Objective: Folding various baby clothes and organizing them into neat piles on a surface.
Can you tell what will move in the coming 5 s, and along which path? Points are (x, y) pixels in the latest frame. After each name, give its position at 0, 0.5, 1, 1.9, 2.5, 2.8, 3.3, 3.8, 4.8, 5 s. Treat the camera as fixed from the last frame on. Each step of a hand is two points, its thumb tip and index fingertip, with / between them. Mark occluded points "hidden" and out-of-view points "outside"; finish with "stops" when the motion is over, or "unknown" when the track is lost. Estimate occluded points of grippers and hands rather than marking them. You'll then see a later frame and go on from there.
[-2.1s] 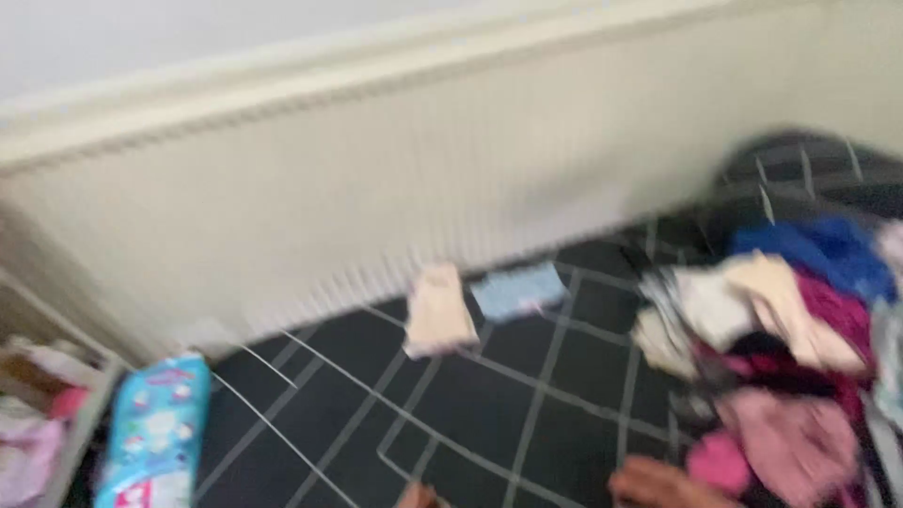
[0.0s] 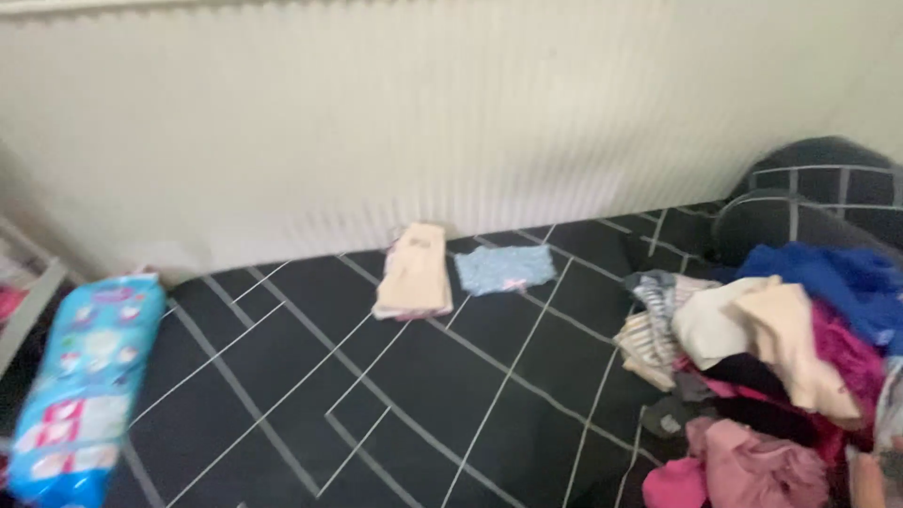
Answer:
grey and white striped baby pants: hidden outside outside (395, 449) (399, 436) (426, 468) (405, 324) (425, 373) (374, 410) (377, 407)

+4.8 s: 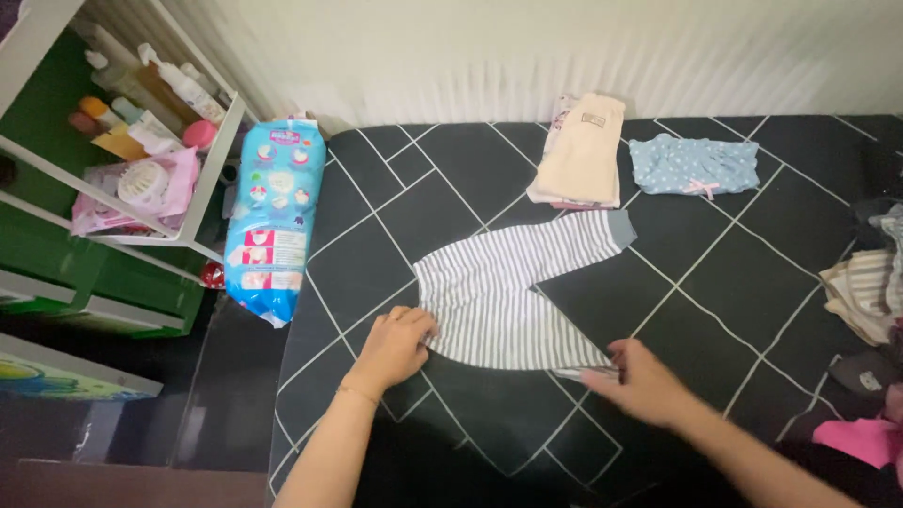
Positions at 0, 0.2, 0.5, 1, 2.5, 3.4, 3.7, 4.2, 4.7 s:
grey and white striped baby pants: (508, 294) (512, 292) (523, 263) (519, 261) (529, 301) (495, 155) (465, 154) (462, 170) (462, 170)
cream baby pants: (583, 151) (583, 151) (583, 151) (583, 151) (583, 151) (583, 151) (583, 151) (590, 111) (584, 129)
left hand: (423, 343)/(432, 334) (424, 338)/(432, 327) (422, 285)/(421, 277) (423, 258)/(407, 245) (512, 287)/(506, 251) (478, 135)/(486, 126) (455, 174)/(450, 165) (461, 211)/(433, 182) (502, 208)/(497, 185)
right hand: (595, 377)/(610, 354) (586, 372)/(596, 347) (630, 255)/(619, 253) (623, 214)/(623, 211) (534, 354)/(531, 336) (576, 209)/(572, 188) (557, 204)/(557, 157) (587, 136)/(570, 149) (587, 137)/(575, 150)

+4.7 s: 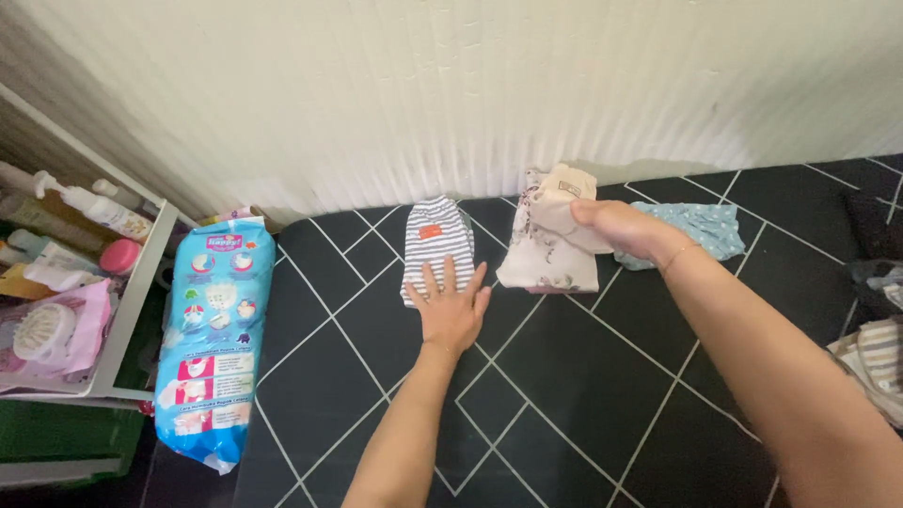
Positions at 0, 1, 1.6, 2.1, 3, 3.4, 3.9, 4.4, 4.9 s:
cream baby pants: (567, 202) (570, 242) stops
light blue baby pants: hidden hidden outside outside outside outside outside (822, 504) outside
left hand: (487, 291)/(479, 264) (516, 340)/(502, 303) (495, 330)/(488, 298) unknown
right hand: (571, 210)/(559, 221) (543, 283)/(542, 243) outside outside unknown

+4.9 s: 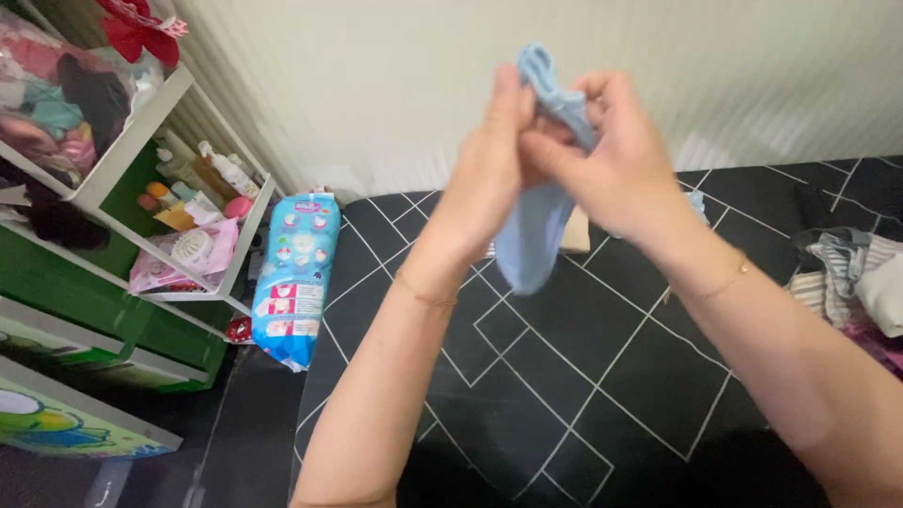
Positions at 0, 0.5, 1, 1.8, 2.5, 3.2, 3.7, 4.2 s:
light blue baby pants: (539, 198) (513, 204) (513, 350) (509, 322) (473, 215) stops
left hand: (510, 90)/(556, 111) (495, 200)/(488, 191) (470, 381)/(490, 374) (485, 347)/(462, 335) (463, 190)/(447, 179) (489, 276)/(475, 256) (558, 359)/(553, 339) (823, 325)/(811, 268)
right hand: (551, 118)/(565, 99) (540, 95)/(534, 79) (564, 430)/(553, 419) (499, 416)/(488, 375) (646, 473)/(633, 457) outside outside outside

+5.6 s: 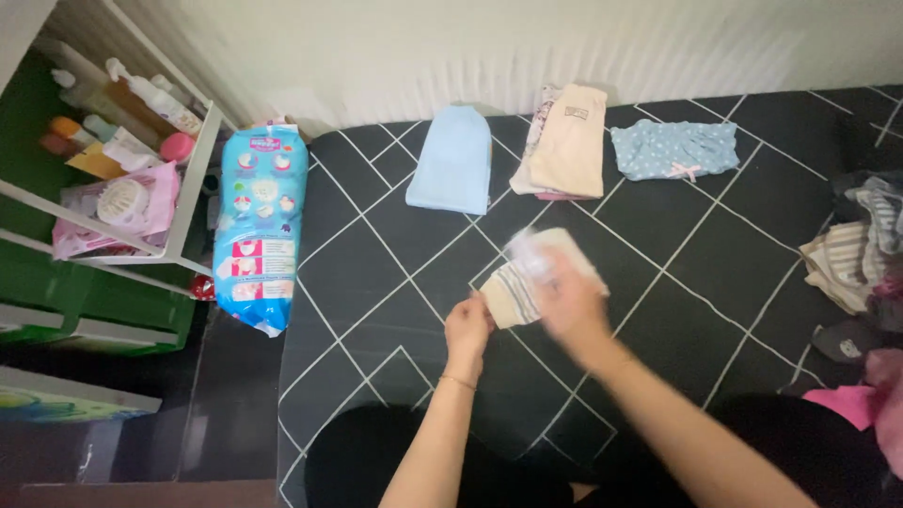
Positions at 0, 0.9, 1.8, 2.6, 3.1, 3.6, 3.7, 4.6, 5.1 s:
white pants with yellow and grey stripes: (536, 279) (436, 181) (453, 159) stops
royal blue baby pants: outside outside outside outside outside (598, 356) (594, 365) (575, 303) (567, 249)
green striped baby clothes bundle: outside outside outside outside (862, 328) (551, 336) (521, 362) (374, 362) (374, 362)
left hand: (483, 294)/(484, 302) (435, 133)/(438, 98) (436, 218)/(422, 225) unknown
right hand: (534, 280)/(546, 256) (458, 200)/(455, 190) (728, 327)/(729, 310) outside (874, 358)/(895, 335) (586, 341)/(600, 315) (613, 311)/(594, 306) (603, 244)/(560, 253) (616, 154)/(570, 172)

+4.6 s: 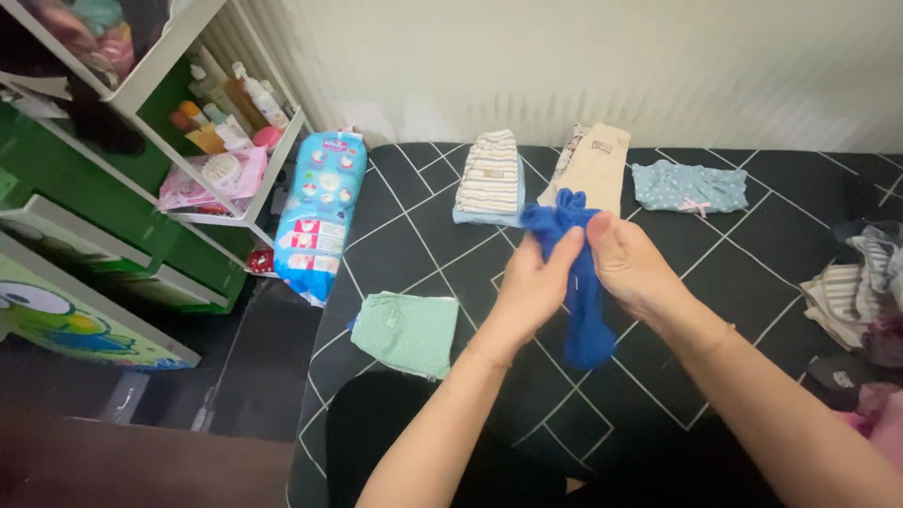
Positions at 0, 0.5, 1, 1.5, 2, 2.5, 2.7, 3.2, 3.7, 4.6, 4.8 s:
cream baby pants: (595, 167) (595, 167) (595, 167) (595, 167) (595, 167) (595, 167) (595, 167) (595, 167) (596, 169) (449, 239) (418, 192)
royal blue baby pants: (576, 268) (573, 212) (588, 155) (540, 235) (534, 292) (521, 293) (528, 282) (527, 292) (490, 287) (449, 295) (423, 248)
left hand: (572, 235)/(553, 219) (513, 205)/(489, 169) (578, 176)/(551, 114) (523, 257)/(527, 238) (514, 343)/(499, 322) (499, 350)/(486, 329) (493, 332)/(485, 307) (504, 278)/(541, 290) (459, 261)/(491, 262) (438, 230)/(460, 236) (409, 188)/(428, 194)
right hand: (603, 223)/(568, 236) (614, 144)/(581, 158) (608, 89)/(591, 78) (550, 289)/(534, 258) (531, 280)/(528, 256) (508, 353)/(507, 302) (537, 320)/(541, 311) (525, 336)/(511, 303) (593, 194)/(595, 192) (499, 315)/(489, 282) (534, 302)/(531, 277)

